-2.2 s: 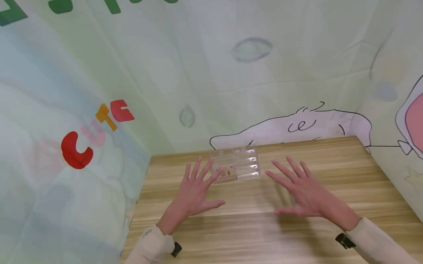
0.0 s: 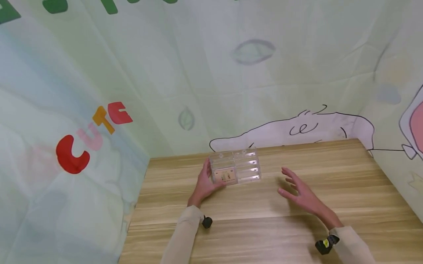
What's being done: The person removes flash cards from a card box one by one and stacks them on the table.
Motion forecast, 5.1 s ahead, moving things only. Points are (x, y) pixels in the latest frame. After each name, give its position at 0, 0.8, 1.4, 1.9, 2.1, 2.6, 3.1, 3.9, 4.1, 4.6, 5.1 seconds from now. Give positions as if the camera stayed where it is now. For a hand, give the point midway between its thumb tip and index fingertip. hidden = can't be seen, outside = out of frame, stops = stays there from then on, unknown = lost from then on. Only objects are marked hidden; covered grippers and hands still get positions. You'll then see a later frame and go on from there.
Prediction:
peach flash card with two figures: (225, 176) (225, 176) (225, 176) (225, 176) (225, 176) (224, 176) (224, 176) (232, 174) (240, 173) (257, 172) (273, 180)
right hand: (272, 177) (250, 173) (227, 172) (225, 174) (225, 174) (225, 174) (223, 176) (226, 170) (232, 168) (251, 165) (266, 173)

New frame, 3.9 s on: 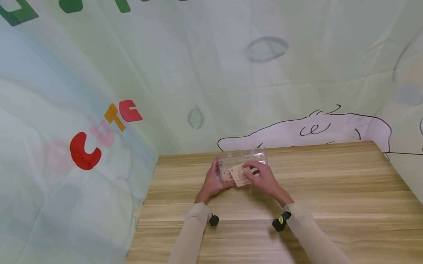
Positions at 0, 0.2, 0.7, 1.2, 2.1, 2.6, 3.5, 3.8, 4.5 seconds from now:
peach flash card with two figures: (240, 175) (248, 174) (266, 173) (282, 182) (288, 193) stops
right hand: (234, 170) (240, 168) (259, 165) (274, 174) (280, 188) (281, 190) (255, 179) (242, 177) (233, 174)

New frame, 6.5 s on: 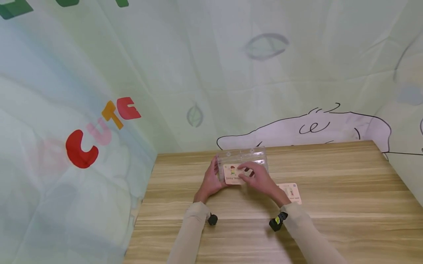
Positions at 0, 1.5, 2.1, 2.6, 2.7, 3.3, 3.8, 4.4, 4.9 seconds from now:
peach 'play tennis' flash card: (235, 174) (279, 176) (287, 188) (287, 191) stops
right hand: (230, 172) (275, 171) (283, 181) (282, 186) (282, 186) (282, 188) stops

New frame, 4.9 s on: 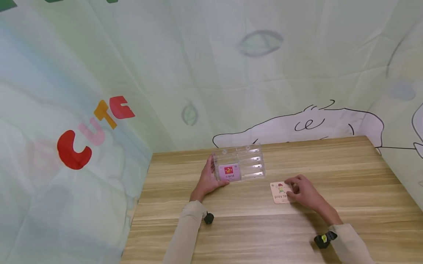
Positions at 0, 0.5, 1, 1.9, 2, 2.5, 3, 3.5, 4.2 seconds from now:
right hand: (277, 187) (269, 176) (246, 172) (231, 170) (230, 171) (230, 170) (229, 171) stops

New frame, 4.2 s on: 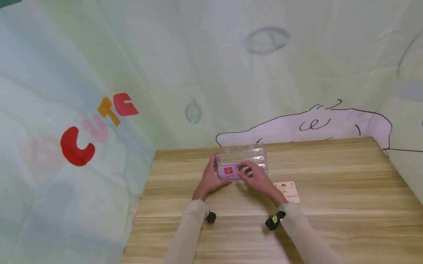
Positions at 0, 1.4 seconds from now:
pink flash card with red square picture: (229, 172) (239, 170)

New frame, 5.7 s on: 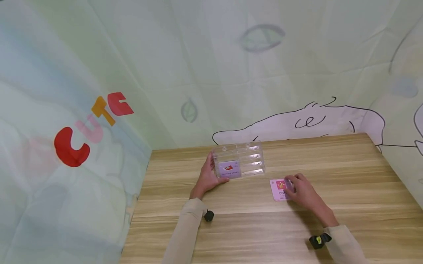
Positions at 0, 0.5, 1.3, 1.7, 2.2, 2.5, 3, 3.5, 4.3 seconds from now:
right hand: (275, 183) (269, 176) (239, 172) (231, 169) stops

